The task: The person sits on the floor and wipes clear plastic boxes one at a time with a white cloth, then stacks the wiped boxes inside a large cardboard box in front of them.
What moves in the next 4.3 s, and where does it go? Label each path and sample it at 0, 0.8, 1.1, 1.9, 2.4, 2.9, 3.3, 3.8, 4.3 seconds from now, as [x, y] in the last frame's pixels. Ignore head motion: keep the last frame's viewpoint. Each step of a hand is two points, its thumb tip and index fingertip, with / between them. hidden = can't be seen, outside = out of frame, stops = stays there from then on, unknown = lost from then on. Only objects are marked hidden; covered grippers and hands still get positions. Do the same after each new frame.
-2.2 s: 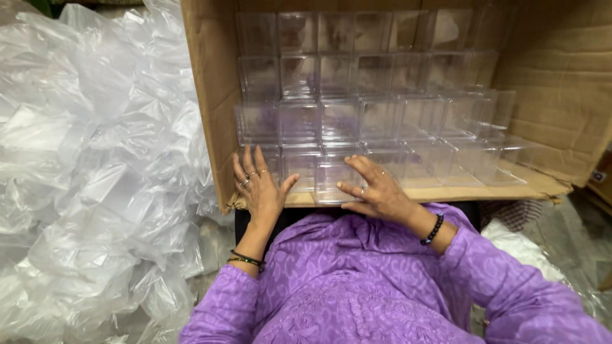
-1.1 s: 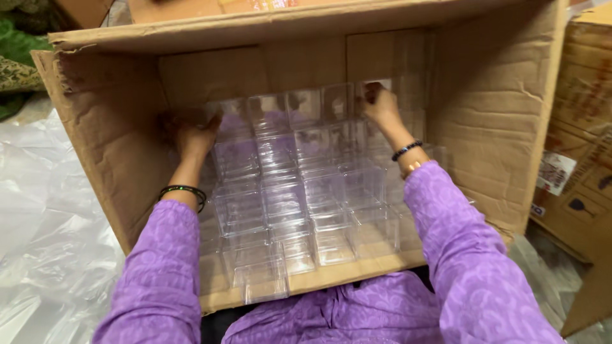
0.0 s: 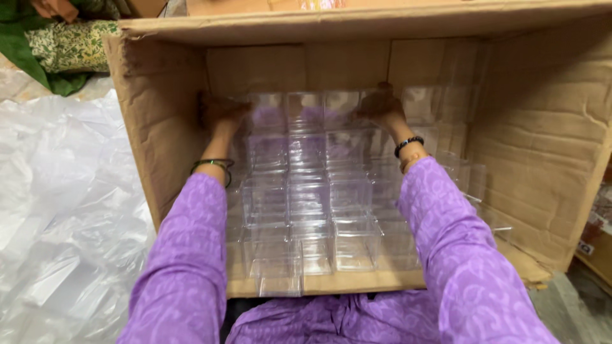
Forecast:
row of clear plastic boxes: [304, 110] [419, 247] [408, 249] [399, 255] [404, 264] stops
clear plastic box: hidden [428, 190] [428, 190] [428, 190] [428, 190] [434, 198] [459, 205] [341, 336] outside
left hand: [260, 100]/[197, 84] [322, 232]/[287, 185] [313, 240]/[292, 207] [324, 260]/[303, 211] [327, 244]/[305, 198] [307, 248]/[295, 219] [304, 245]/[295, 216] [351, 280]/[342, 210] [338, 320]/[333, 248]
right hand: [347, 112]/[361, 111] [499, 248]/[557, 216] [479, 249]/[516, 207] [461, 246]/[526, 208] [494, 213]/[541, 194] [419, 206]/[406, 168] [440, 206]/[459, 166] [350, 297]/[377, 232] [328, 341]/[356, 270]

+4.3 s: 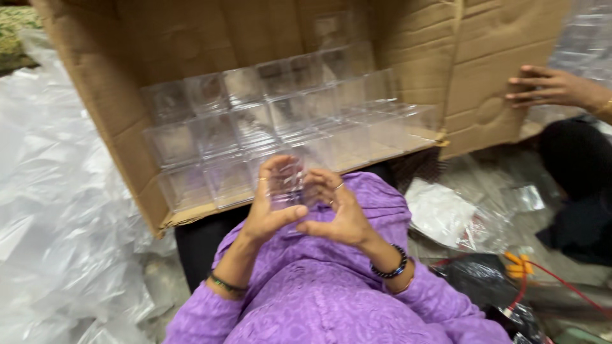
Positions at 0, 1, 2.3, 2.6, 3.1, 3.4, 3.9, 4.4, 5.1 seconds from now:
white wiping cloth: hidden hidden [434, 218] [434, 218] [434, 218] [431, 219] [427, 223] [431, 224] [465, 220]
plastic bag of white cloths: [449, 215] [449, 215] [449, 215] [443, 225] [440, 229] [434, 228] [429, 232] [428, 231] [418, 218]
clear plastic box: [290, 183] [276, 215] hidden hidden hidden hidden hidden hidden hidden
left hand: [303, 210]/[285, 158] [304, 225]/[280, 177] [392, 231]/[390, 219] [408, 221]/[405, 205] [395, 205]/[381, 196] [394, 210]/[381, 201] [394, 210]/[381, 202] [406, 213]/[394, 197] [415, 219]/[420, 215]
right hand: [299, 230]/[309, 170] [301, 242]/[298, 181] [467, 243]/[481, 247] [449, 252]/[481, 258] [479, 248]/[465, 240] [448, 230]/[455, 224] [440, 230]/[450, 230] [441, 245]/[442, 241] [470, 238]/[469, 230]

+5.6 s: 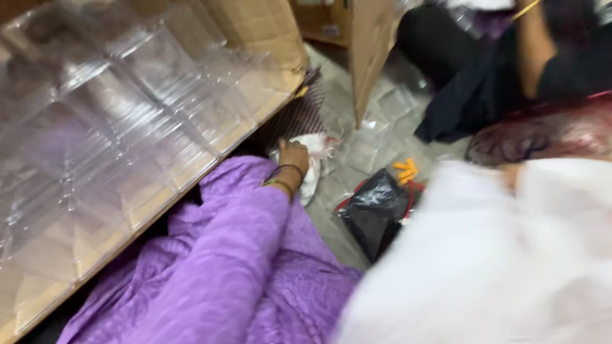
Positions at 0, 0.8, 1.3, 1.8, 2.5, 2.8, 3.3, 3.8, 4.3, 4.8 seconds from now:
white wiping cloth: [488, 263] [271, 208] [248, 202] [259, 217] [215, 285] [202, 272] outside [62, 304] [28, 257] outside
plastic bag of white cloths: [308, 161] [315, 151] [321, 142] stops
left hand: [306, 152]/[302, 147] [249, 206]/[263, 182] [211, 213]/[215, 200] [208, 227]/[215, 222] [205, 274]/[209, 276] [193, 267]/[185, 269] outside [98, 260]/[142, 225] outside outside
right hand: [539, 168]/[551, 157] [330, 127]/[325, 120] [295, 173]/[292, 161] [303, 172]/[301, 172] [292, 209]/[283, 221] [239, 238]/[214, 225] [268, 292]/[259, 287] [152, 277]/[168, 281] [147, 262]/[156, 269] outside

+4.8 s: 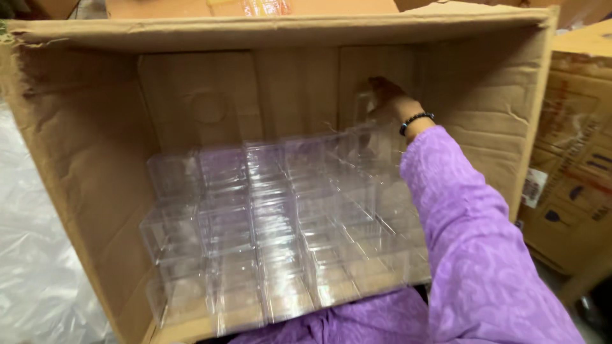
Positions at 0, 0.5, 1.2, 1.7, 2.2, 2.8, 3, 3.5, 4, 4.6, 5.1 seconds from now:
white wiping cloth: [196, 305] [116, 326] outside outside outside outside outside outside outside outside [75, 328]
clear plastic box: [371, 105] [343, 125] outside outside outside outside outside outside outside [160, 304] hidden
left hand: [50, 286]/[72, 277] [141, 299]/[141, 261] [167, 339]/[137, 277] outside outside/[183, 340] outside/[203, 343] outside/[225, 343] outside/[191, 328] outside [165, 321]/[154, 309] [157, 294]/[136, 294]
right hand: [364, 114]/[361, 77] [342, 130]/[354, 101] outside/[306, 254] outside/[276, 307] outside/[238, 334] outside outside outside/[227, 339] outside/[203, 339] [207, 278]/[170, 256] [320, 176]/[331, 138]

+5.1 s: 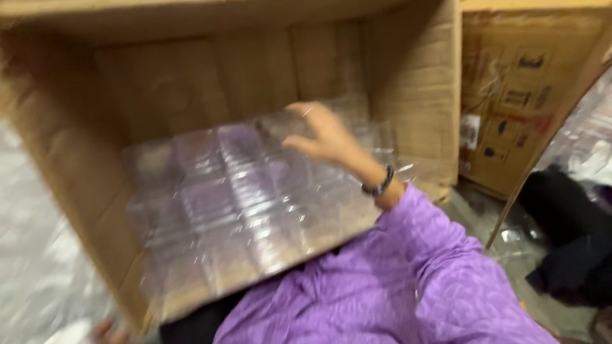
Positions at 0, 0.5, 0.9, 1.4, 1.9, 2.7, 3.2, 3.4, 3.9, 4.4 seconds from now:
white wiping cloth: [69, 334] outside outside [157, 306] [131, 336] outside [199, 309] [202, 316] [219, 336] outside
clear plastic box: hidden [357, 85] [315, 112] [194, 234] [160, 222] stops
clear plastic box: hidden hidden hidden hidden hidden hidden [241, 300] [251, 306] outside outside
right hand: [289, 145]/[294, 109] [336, 90]/[361, 74] [314, 144]/[314, 92] [222, 241]/[194, 188] [209, 188]/[200, 146] unknown

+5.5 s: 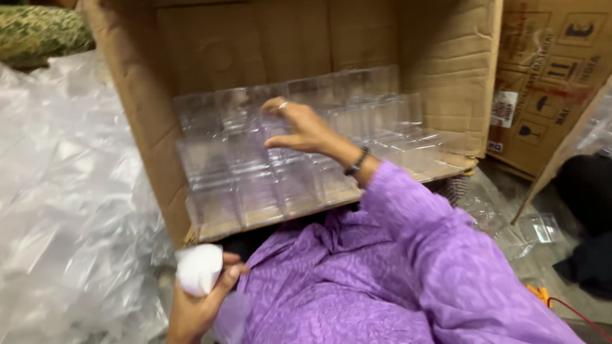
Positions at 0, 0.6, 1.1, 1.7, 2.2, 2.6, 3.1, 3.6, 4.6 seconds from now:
white wiping cloth: [206, 282] [206, 267] [370, 254] [324, 234] [284, 217] [250, 203] [298, 215] [277, 255] [271, 252]
clear plastic box: [273, 134] [269, 151] stops
clear plastic box: [382, 81] [373, 86] [375, 90] [377, 92] [380, 89] [389, 83] [344, 223] [333, 248] [309, 268]
left hand: [235, 269]/[233, 258] [252, 268]/[257, 266] [337, 327]/[350, 316] [365, 315]/[384, 294] unknown
right hand: [268, 149]/[265, 112] [366, 92]/[374, 62] [370, 118]/[376, 75] [378, 95]/[382, 79] [381, 106]/[375, 74] [396, 112]/[398, 75] [347, 242]/[337, 193] [343, 220]/[346, 178] [314, 260]/[318, 201]

